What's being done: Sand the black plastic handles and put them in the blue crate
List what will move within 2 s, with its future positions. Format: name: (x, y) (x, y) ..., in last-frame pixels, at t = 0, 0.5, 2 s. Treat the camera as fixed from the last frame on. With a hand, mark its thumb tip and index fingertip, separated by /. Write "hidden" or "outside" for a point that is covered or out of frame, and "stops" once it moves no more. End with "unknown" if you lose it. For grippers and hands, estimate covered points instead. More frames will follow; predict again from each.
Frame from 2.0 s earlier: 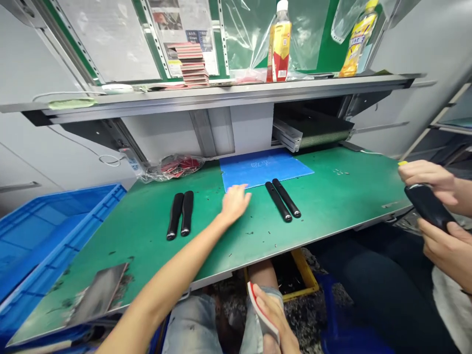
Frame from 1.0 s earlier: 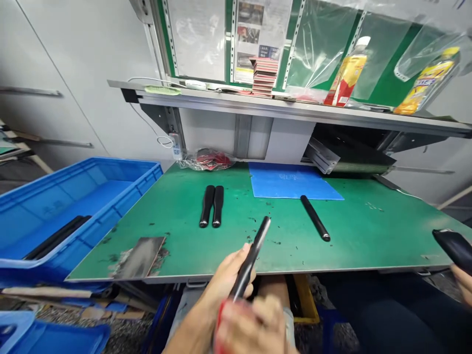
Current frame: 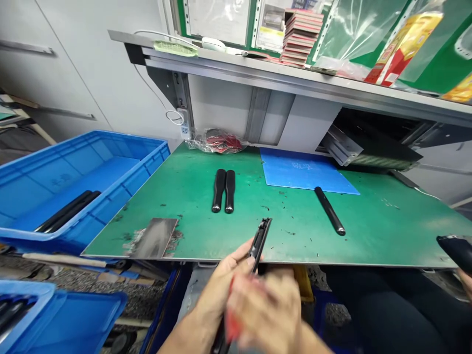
red-backed sanding sponge: (240, 307) (294, 273) (344, 246)
black plastic handle: (247, 275) (215, 244) hidden
left hand: (257, 257)/(257, 239) (219, 218)/(227, 208) unknown
right hand: (265, 260)/(266, 241) (309, 264)/(286, 244) (342, 242)/(347, 228)

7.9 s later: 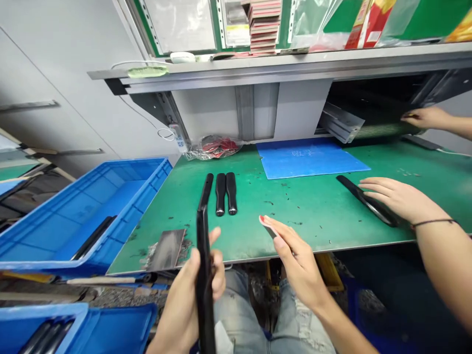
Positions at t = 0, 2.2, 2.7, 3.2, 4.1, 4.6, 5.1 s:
red-backed sanding sponge: (268, 227) (291, 275) (284, 273) outside (280, 304) hidden hidden
black plastic handle: (204, 280) (209, 253) (220, 251) (231, 249) (208, 190) (205, 188) (206, 195)
left hand: (203, 255)/(221, 241) (188, 227)/(196, 243) (208, 216)/(224, 209) (224, 217)/(236, 210) (219, 179)/(214, 178) (221, 178)/(213, 176) (268, 176)/(264, 166)
right hand: (273, 237)/(263, 222) (256, 281)/(267, 249) (296, 269)/(276, 246) outside (284, 328)/(274, 296) unknown

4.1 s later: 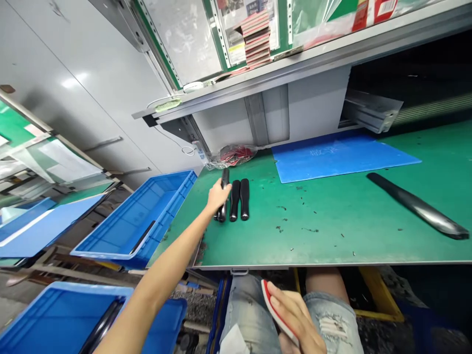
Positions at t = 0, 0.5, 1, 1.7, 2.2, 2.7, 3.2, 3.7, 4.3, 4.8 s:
red-backed sanding sponge: (277, 311) hidden hidden outside (383, 321) (326, 266) (314, 281) (252, 289) (300, 274) (278, 286)
black plastic handle: (416, 205) (416, 205) (416, 205) (327, 168) (274, 287) (236, 284) (250, 289) (254, 299) (201, 289) (227, 245)
left hand: (233, 184)/(229, 184) (235, 183)/(228, 182) (279, 179)/(275, 169) (341, 170)/(339, 163) (283, 242)/(297, 247) (238, 242)/(249, 242) (252, 253)/(259, 244) (260, 260)/(265, 241) (197, 250)/(232, 229) (222, 226)/(217, 239)

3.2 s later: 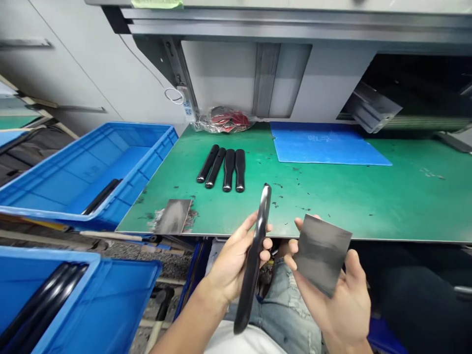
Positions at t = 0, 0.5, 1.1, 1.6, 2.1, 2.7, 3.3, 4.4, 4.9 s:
red-backed sanding sponge: (322, 254) (264, 260) (310, 247) (294, 258) (292, 264) (288, 272) (291, 250) (269, 235) (290, 270)
black plastic handle: (253, 258) (256, 266) (220, 263) (230, 216) (232, 219) (231, 230) (214, 232) (201, 241) (233, 218)
left hand: (260, 225)/(266, 217) (269, 233)/(269, 215) (220, 221)/(252, 200) (226, 196)/(222, 208) (227, 197)/(217, 216) (223, 200)/(217, 219) (210, 198)/(200, 219) (191, 191)/(192, 198) (227, 191)/(242, 188)
right hand: (352, 248)/(324, 223) (300, 276)/(293, 237) (333, 239)/(303, 221) (316, 264)/(300, 232) unknown

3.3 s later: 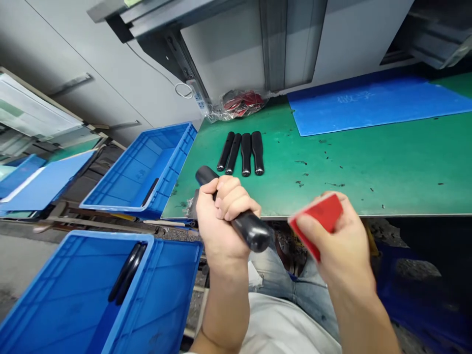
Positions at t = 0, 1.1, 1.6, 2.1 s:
red-backed sanding sponge: (319, 222) (293, 210) (317, 243) (255, 285)
black plastic handle: (232, 208) (217, 216) (249, 195) (250, 190)
left hand: (223, 176)/(217, 197) (202, 169)/(201, 175) (240, 168)/(255, 162) (242, 166)/(255, 168)
right hand: (286, 213)/(309, 201) (271, 204)/(296, 195) (327, 247)/(301, 209) (242, 322)/(222, 315)

